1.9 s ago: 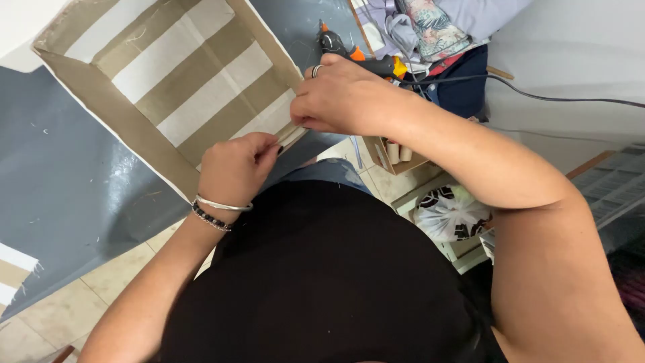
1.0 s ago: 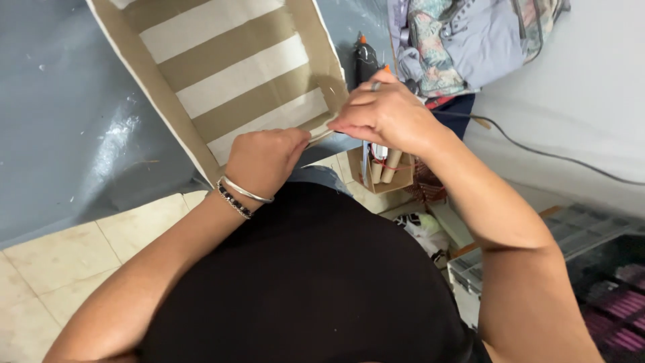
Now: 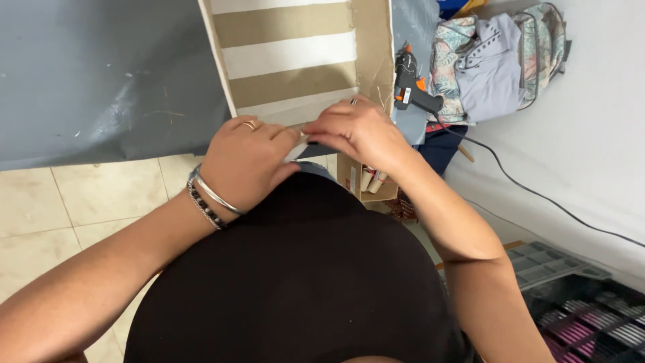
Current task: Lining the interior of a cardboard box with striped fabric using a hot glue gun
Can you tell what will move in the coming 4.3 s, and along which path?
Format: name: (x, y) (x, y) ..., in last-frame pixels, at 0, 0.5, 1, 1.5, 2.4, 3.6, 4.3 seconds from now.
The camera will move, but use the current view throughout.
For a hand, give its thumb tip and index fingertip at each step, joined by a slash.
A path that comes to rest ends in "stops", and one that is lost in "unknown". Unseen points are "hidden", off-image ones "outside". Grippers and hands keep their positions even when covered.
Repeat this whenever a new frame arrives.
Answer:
cardboard box lined with striped fabric: (297, 52) (298, 51) (297, 41) (295, 42) (316, 66) (338, 55) (351, 52)
left hand: (295, 167)/(294, 136) (271, 141)/(264, 144) (269, 133)/(256, 142) (266, 149)/(259, 149) (306, 166)/(302, 151) (282, 151)/(291, 141) (290, 160)/(288, 150)
right hand: (310, 140)/(307, 134) (306, 140)/(309, 139) (308, 141)/(308, 141) (302, 147)/(302, 144) (331, 156)/(327, 155) (365, 143)/(373, 145) (378, 131)/(392, 129)

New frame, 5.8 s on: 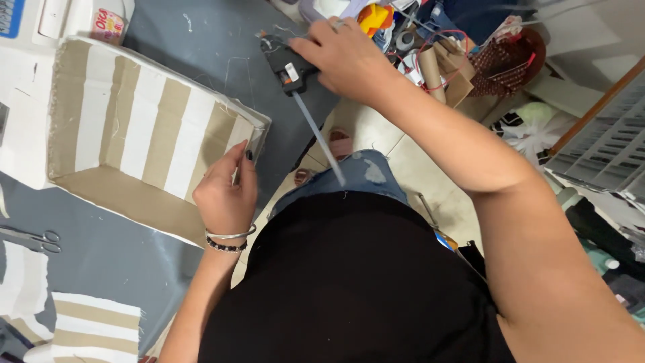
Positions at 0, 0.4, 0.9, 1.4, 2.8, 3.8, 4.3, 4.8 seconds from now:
cardboard box lined with striped fabric: (151, 136) (152, 133) (144, 135) (133, 132) (128, 139) (128, 144) (129, 151) (138, 161)
black and orange hot glue gun: (289, 66) (315, 144) (297, 140) (294, 139) (296, 162) (290, 165) (288, 173) (272, 206)
left hand: (242, 158)/(244, 145) (241, 132)/(242, 131) (233, 150)/(234, 127) (232, 151)/(235, 128) (230, 173)/(228, 142) (222, 192)/(226, 157) (213, 210)/(220, 172) (207, 228)/(218, 189)
right hand: (327, 65)/(295, 40) (325, 153)/(315, 131) (296, 155)/(295, 137) (289, 155)/(293, 135) (291, 183)/(290, 155) (289, 180)/(295, 163) (284, 194)/(293, 172) (269, 225)/(275, 201)

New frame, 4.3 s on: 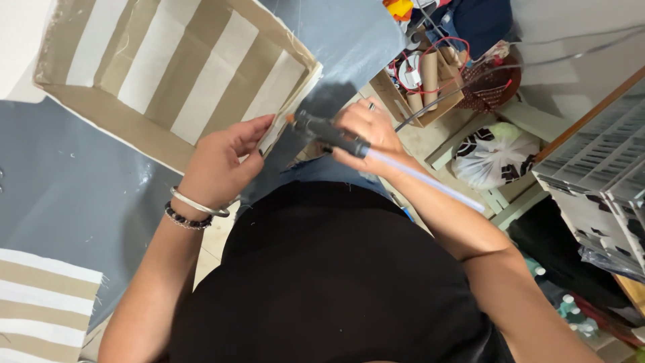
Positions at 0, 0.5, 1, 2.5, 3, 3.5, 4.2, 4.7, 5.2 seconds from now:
cardboard box lined with striped fabric: (176, 67) (183, 82) (183, 91) (175, 91) (173, 90) (180, 98) (199, 105) (183, 104) (174, 93)
black and orange hot glue gun: (331, 134) (309, 165) (298, 179) (291, 187) (396, 90) (331, 25) (331, 13) stops
left hand: (256, 156)/(272, 114) (244, 175)/(264, 134) (224, 188)/(252, 151) (221, 188)/(256, 158) (231, 201)/(257, 170) (243, 186)/(261, 173) (253, 182)/(252, 179) (290, 153)/(271, 148) (282, 141)/(276, 144)
right hand: (328, 154)/(336, 134) (308, 184)/(313, 161) (297, 200)/(302, 172) (287, 205)/(298, 177) (369, 109)/(375, 87) (378, 34)/outside (287, 117)/(296, 116) (278, 90)/(296, 107) (293, 86)/(310, 85)

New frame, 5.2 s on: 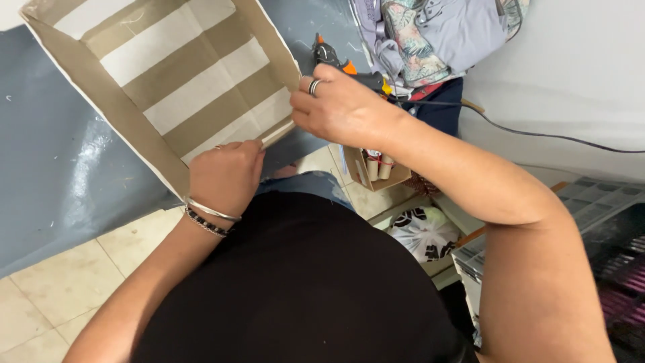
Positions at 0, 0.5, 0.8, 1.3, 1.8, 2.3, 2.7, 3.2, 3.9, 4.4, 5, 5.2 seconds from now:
cardboard box lined with striped fabric: (176, 76) (178, 75) (175, 77) (179, 67) (191, 52) (199, 51) (188, 65) (191, 66) (187, 85) stops
left hand: (259, 157)/(253, 158) (280, 141)/(274, 142) (280, 138)/(272, 143) (293, 145)/(288, 126) (286, 135)/(278, 135) (284, 137)/(279, 135) (290, 137)/(282, 133) (286, 135)/(275, 136) (216, 171)/(226, 165) (227, 175)/(222, 173) stops
right hand: (292, 112)/(306, 117) (301, 103)/(311, 113) (318, 104)/(307, 106) (327, 120)/(330, 107) (307, 103)/(308, 110) (322, 107)/(309, 110) (348, 97)/(350, 98) (315, 127)/(305, 111) (300, 112)/(287, 114) (239, 162)/(240, 148) (258, 172)/(245, 137) (222, 172)/(233, 162)

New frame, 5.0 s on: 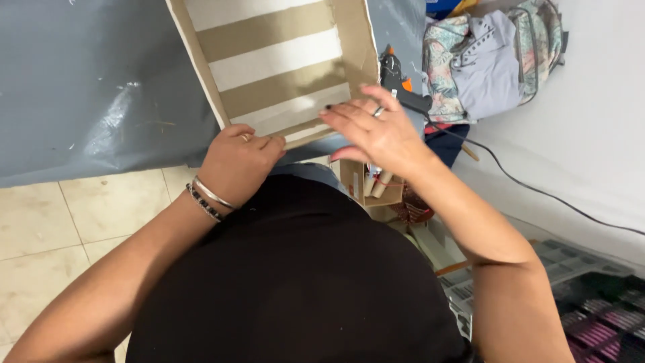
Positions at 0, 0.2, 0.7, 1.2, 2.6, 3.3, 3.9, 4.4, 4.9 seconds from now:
cardboard box lined with striped fabric: (277, 55) (278, 54) (274, 58) (272, 72) (264, 35) (273, 33) (266, 48) (240, 71) (243, 73)
left hand: (282, 147)/(277, 147) (278, 145)/(274, 147) (261, 152)/(263, 147) (249, 188)/(260, 139) (278, 197)/(270, 136) (277, 153)/(277, 152) (246, 152)/(256, 153) (205, 167)/(205, 144) (302, 155)/(293, 163)
right hand: (322, 154)/(321, 117) (287, 144)/(296, 138) (287, 150)/(299, 141) (264, 160)/(267, 147) (293, 175)/(283, 131) (352, 127)/(358, 120) (347, 147)/(352, 128) (300, 185)/(298, 141) (317, 152)/(314, 139)

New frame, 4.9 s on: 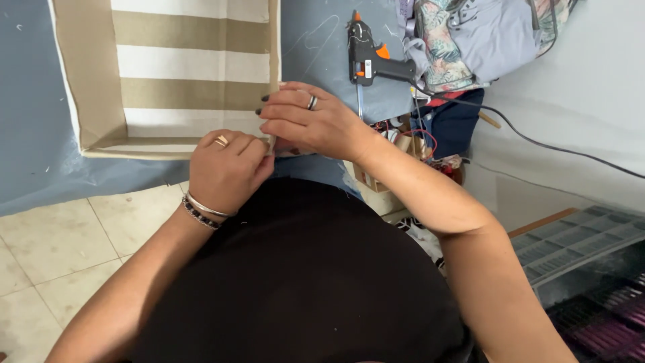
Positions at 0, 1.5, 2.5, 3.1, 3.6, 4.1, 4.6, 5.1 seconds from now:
cardboard box lined with striped fabric: (171, 66) (105, 68) (84, 63) (109, 50) (130, 49) (115, 49) (126, 57) (120, 76)
left hand: (266, 146)/(255, 156) (83, 152)/(82, 142) (69, 136)/(62, 129) (146, 162)/(143, 148) (174, 151)/(173, 144) (187, 147)/(193, 134) (182, 144)/(193, 144) (102, 142)/(83, 134)
right hand: (267, 140)/(264, 126) (127, 114)/(113, 95) (109, 110)/(104, 98) (198, 146)/(183, 137) (177, 139)/(177, 136) (249, 126)/(236, 109) (262, 117)/(232, 89) (245, 104)/(233, 82)

